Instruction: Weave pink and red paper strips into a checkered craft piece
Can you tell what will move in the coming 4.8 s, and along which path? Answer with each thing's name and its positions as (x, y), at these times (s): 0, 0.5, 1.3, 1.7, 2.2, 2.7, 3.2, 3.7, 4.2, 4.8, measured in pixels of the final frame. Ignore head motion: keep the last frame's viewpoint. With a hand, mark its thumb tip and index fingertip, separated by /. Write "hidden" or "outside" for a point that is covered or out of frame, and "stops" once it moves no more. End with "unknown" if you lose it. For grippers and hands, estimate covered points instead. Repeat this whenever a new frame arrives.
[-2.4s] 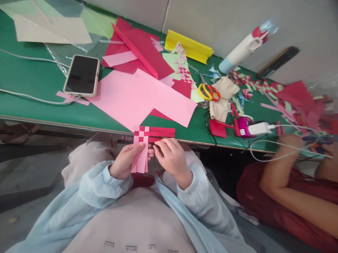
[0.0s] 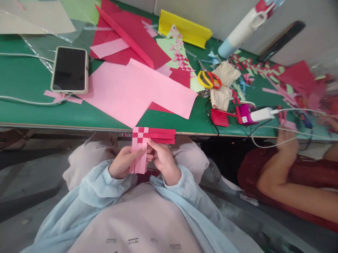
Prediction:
pink and red woven paper piece: (144, 140) (143, 140) (149, 133) (156, 121) (158, 122) (161, 124) (159, 126) (157, 129) (157, 129) (157, 125)
left hand: (149, 148)/(151, 150) (149, 148)/(151, 149) (149, 138)/(150, 141) (151, 123)/(151, 126) (152, 126)/(151, 131) (157, 123)/(152, 120) (153, 122)/(151, 123) (154, 119)/(152, 125) (151, 120)/(150, 124) (160, 127)/(154, 124)
right hand: (148, 139)/(150, 147) (148, 137)/(152, 147) (155, 129)/(162, 139) (159, 121)/(160, 120) (166, 110)/(163, 116) (160, 114)/(161, 113) (158, 118)/(159, 115) (156, 118)/(158, 117) (158, 118)/(160, 116) (162, 112)/(164, 112)

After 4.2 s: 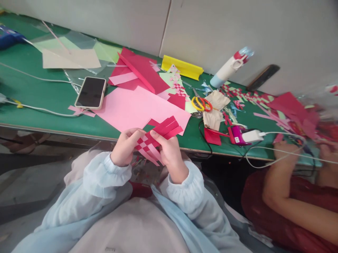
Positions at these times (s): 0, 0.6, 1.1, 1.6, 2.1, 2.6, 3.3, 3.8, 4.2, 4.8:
pink and red woven paper piece: (152, 141) (152, 137) (152, 138) (150, 138) (150, 138) (150, 139) (150, 138) (151, 138) (156, 136) (147, 121)
left hand: (147, 133)/(146, 136) (154, 139)/(150, 136) (157, 149)/(153, 139) (154, 144)/(154, 143) (154, 144)/(154, 143) (154, 145)/(152, 148) (155, 143)/(153, 147) (155, 142)/(154, 141) (151, 130)/(149, 133) (140, 120)/(138, 123)
right hand: (153, 131)/(155, 130) (156, 127)/(159, 127) (157, 124)/(158, 127) (157, 124)/(157, 130) (156, 125)/(157, 131) (153, 129)/(155, 128) (153, 127)/(156, 127) (151, 130)/(153, 127) (151, 131)/(151, 128) (155, 126)/(157, 128)

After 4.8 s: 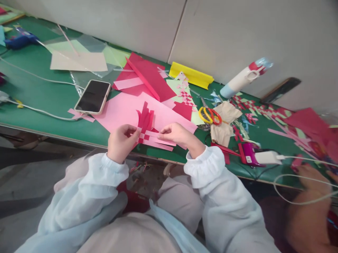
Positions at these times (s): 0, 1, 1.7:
left hand: (141, 129)/(138, 132) (149, 175)/(162, 162) (179, 197)/(198, 190)
right hand: (156, 137)/(158, 139) (151, 181)/(148, 172) (171, 197)/(169, 195)

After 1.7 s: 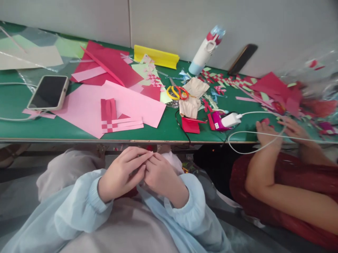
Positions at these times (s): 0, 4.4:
left hand: (143, 165)/(156, 154) (103, 208)/(101, 209)
right hand: (141, 169)/(141, 169) (168, 164)/(164, 158)

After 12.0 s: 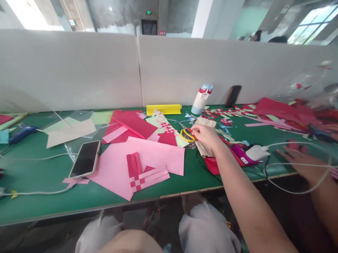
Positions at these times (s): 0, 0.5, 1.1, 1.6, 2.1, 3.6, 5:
beige cloth pouch: (204, 148) (204, 148) (206, 144) (214, 140) (229, 146) stops
yellow hot glue gun: hidden hidden hidden (205, 139) (203, 138) (224, 145) (187, 167)
right hand: (195, 130)/(191, 130) (212, 137)/(206, 136) (210, 153)/(210, 151) (225, 134)/(220, 131) (206, 141)/(211, 138) (224, 161)/(216, 147) (191, 174)/(185, 173)

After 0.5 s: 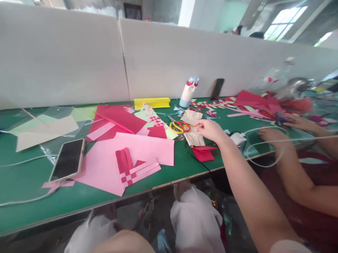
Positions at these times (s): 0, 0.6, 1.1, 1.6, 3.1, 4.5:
beige cloth pouch: (194, 138) (194, 136) (200, 132) (214, 136) stops
yellow hot glue gun: hidden hidden (192, 131) (191, 130) (209, 134) (176, 158)
right hand: (199, 128)/(194, 128) (197, 144)/(197, 142) (210, 125)/(206, 122) (193, 132)/(198, 129) (209, 150)/(202, 137) (180, 164)/(175, 163)

